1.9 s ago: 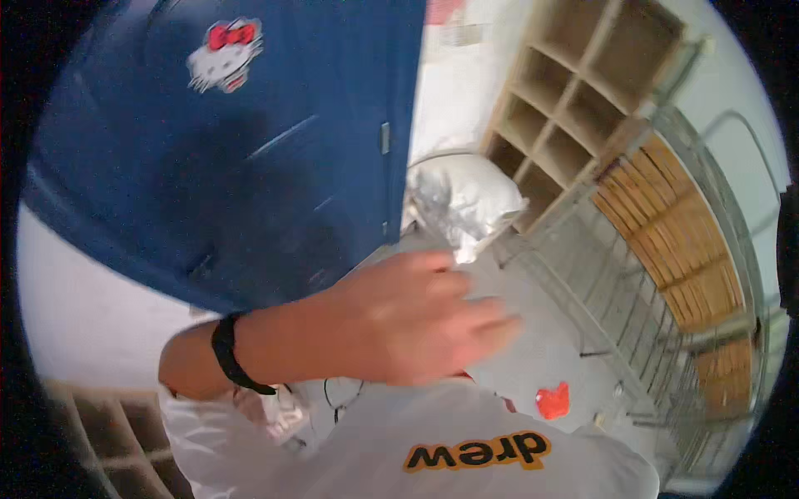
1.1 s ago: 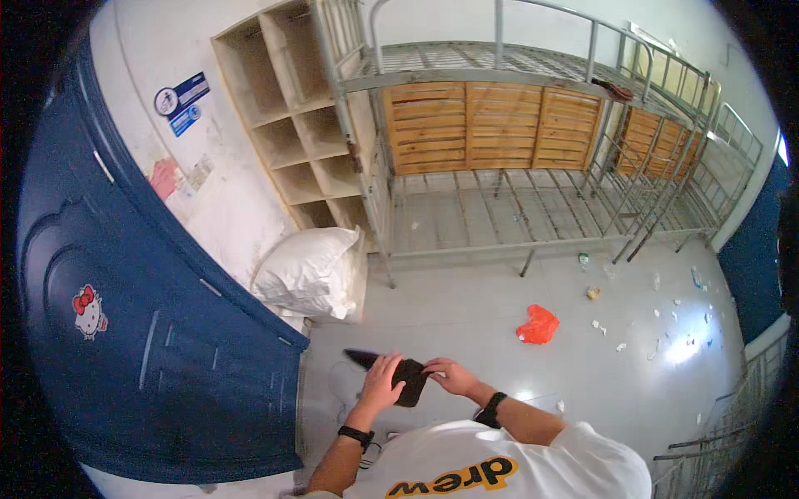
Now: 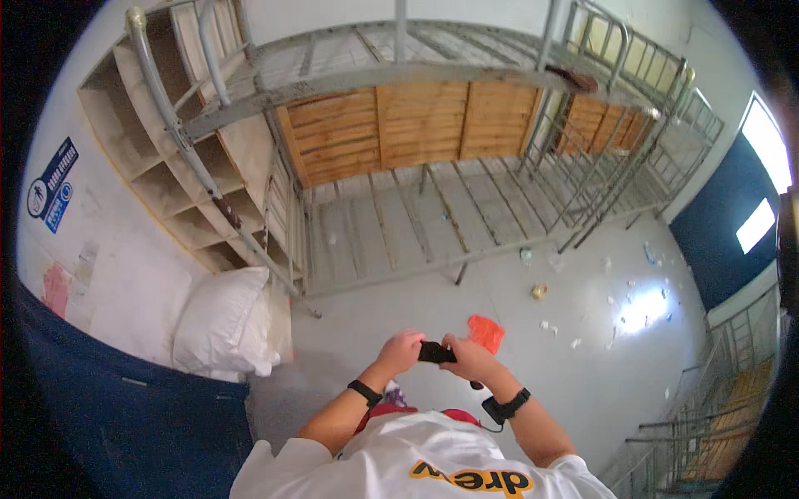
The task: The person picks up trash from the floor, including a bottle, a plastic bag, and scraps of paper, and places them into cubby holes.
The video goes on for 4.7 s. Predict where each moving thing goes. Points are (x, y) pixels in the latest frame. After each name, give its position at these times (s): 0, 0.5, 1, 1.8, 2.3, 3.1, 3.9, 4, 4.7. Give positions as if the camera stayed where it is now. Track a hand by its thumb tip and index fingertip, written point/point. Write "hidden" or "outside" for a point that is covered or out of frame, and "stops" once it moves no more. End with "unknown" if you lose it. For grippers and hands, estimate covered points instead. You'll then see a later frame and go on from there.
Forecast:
dark brown cloth: (436, 353) (407, 216) (360, 102) (297, 43) (323, 71) stops
left hand: (417, 342)/(423, 338) (362, 217)/(357, 208) (316, 116)/(323, 120) (287, 28)/(284, 6) (324, 80)/(320, 65) (333, 93)/(332, 62) (405, 268)/(413, 262) (399, 315)/(401, 308) (491, 330)/(485, 331)
right hand: (443, 360)/(447, 343) (441, 184)/(443, 174) (389, 47)/(400, 51) (332, 57)/(332, 44) (413, 121)/(415, 125) (472, 338)/(470, 340) (437, 467)/(430, 468) (444, 479)/(436, 478) (595, 415)/(587, 427)

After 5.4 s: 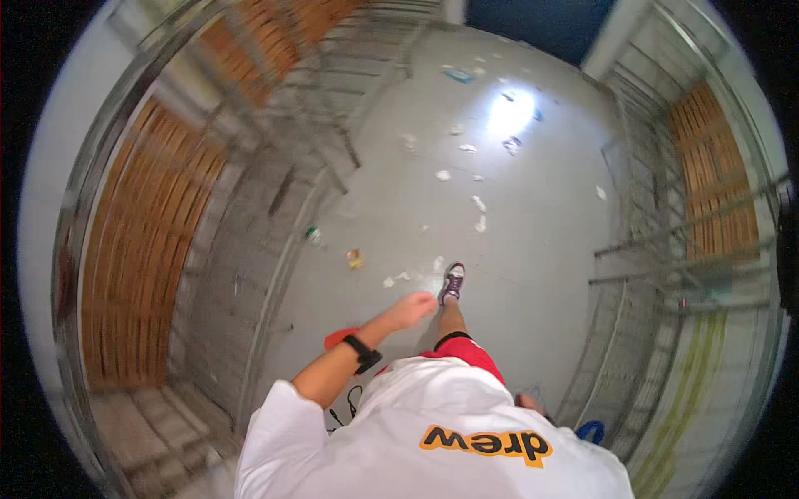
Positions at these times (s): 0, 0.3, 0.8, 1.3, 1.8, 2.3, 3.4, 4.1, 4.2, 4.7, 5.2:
left hand: (433, 304)/(432, 308) (400, 212)/(387, 223) (373, 156)/(366, 164) (437, 64)/(431, 69) (475, 45)/(472, 48) (512, 41)/(506, 42) (556, 42)/(550, 45) (538, 37)/(535, 40) (542, 41)/(539, 44) (546, 58)/(543, 60) (547, 71)/(545, 74)
right hand: (516, 394)/(517, 398) (532, 308)/(536, 317) (581, 220)/(580, 225) (564, 159)/(566, 161) (588, 99)/(589, 100) (589, 89)/(590, 89) (598, 64)/(601, 67) (593, 66)/(594, 70) (591, 65)/(593, 71) (582, 74)/(586, 78) (577, 81)/(576, 80)

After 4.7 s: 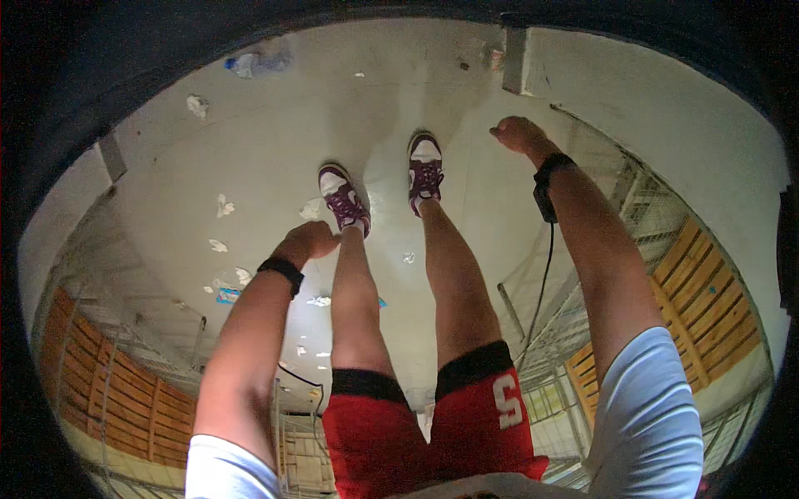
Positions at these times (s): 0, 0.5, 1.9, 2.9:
left hand: (331, 235)/(326, 235) (355, 186)/(351, 186) (291, 241)/(291, 238) (402, 415)/(408, 411)
right hand: (496, 127)/(509, 134) (479, 95)/(476, 77) (493, 87)/(493, 68) (548, 86)/(559, 91)

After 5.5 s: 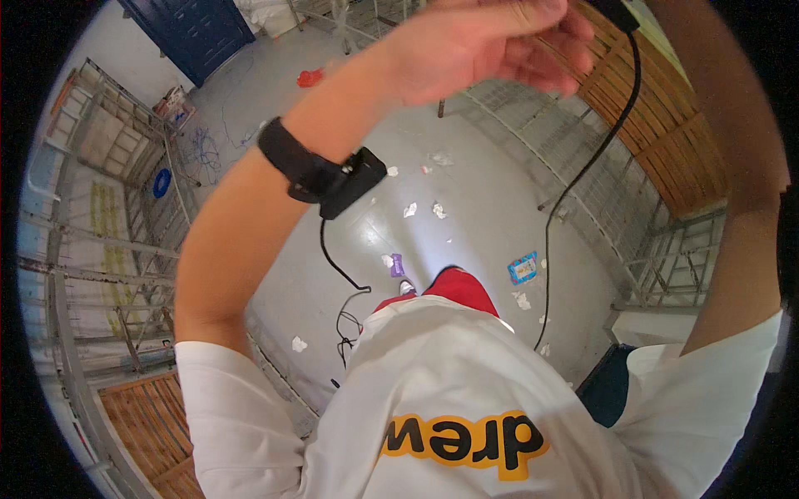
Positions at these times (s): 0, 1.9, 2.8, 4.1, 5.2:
left hand: (570, 12)/(591, 33) outside/(325, 2) outside outside outside

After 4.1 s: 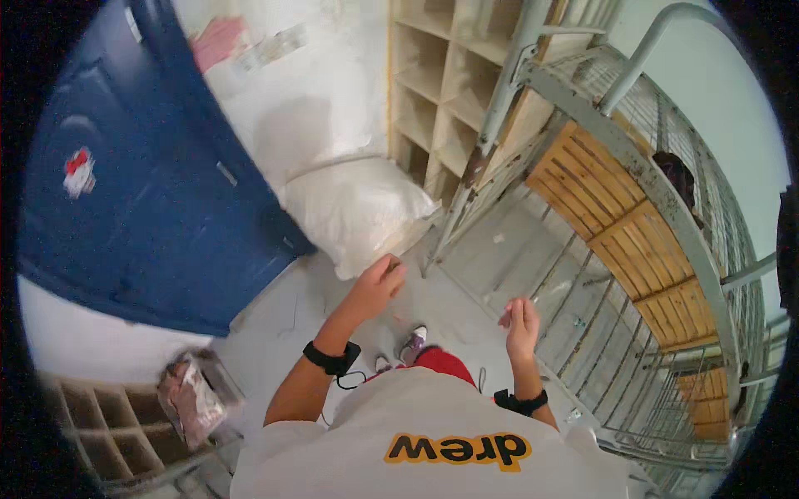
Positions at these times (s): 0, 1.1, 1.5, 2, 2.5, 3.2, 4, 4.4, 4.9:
clear plastic film roll with red and white core: hidden (460, 229) (461, 185) (453, 283) (437, 357) (433, 313) (437, 312) (455, 373) (405, 382)
small dark brown scrap: (395, 262) (488, 46) (487, 33) hidden hidden hidden hidden hidden hidden
left hand: (401, 264)/(403, 274) (489, 53)/(488, 50) (423, 103)/(424, 105) (455, 311)/(464, 306) (443, 358)/(450, 362) (436, 310)/(444, 310) (436, 300)/(447, 297) (458, 360)/(462, 356) (420, 363)/(423, 363)
right hand: (516, 297)/(506, 306) (555, 266)/(542, 267) (593, 254)/(549, 260) outside (348, 468)/(355, 482) (385, 366)/(388, 369) (397, 322)/(395, 318) (404, 383)/(407, 384) (431, 399)/(432, 394)

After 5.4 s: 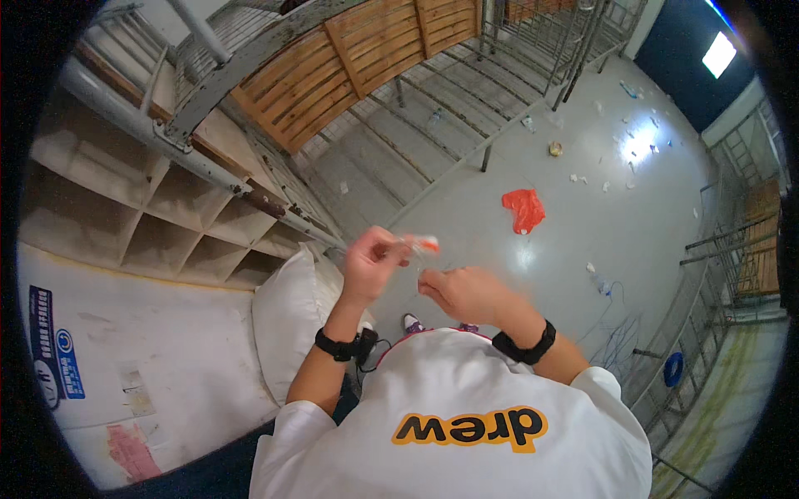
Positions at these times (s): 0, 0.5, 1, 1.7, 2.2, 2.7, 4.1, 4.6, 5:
clear plastic film roll with red and white core: (421, 246) (402, 286) (407, 205) (355, 253) (336, 348) (334, 361) (220, 235) (208, 241) (212, 249)
left hand: (393, 235)/(388, 239) (384, 275)/(378, 274) (389, 207)/(379, 212) (339, 272)/(336, 280) (322, 352)/(317, 364) (316, 363)/(308, 369) (217, 251)/(216, 255) (195, 256)/(193, 261) (207, 261)/(196, 249)
right hand: (427, 290)/(438, 286) (409, 242)/(416, 240) (427, 227)/(432, 230) (410, 289)/(409, 285) (355, 366)/(362, 356) (328, 336)/(336, 328) (249, 250)/(252, 249) (221, 254)/(226, 257) (221, 251)/(227, 258)

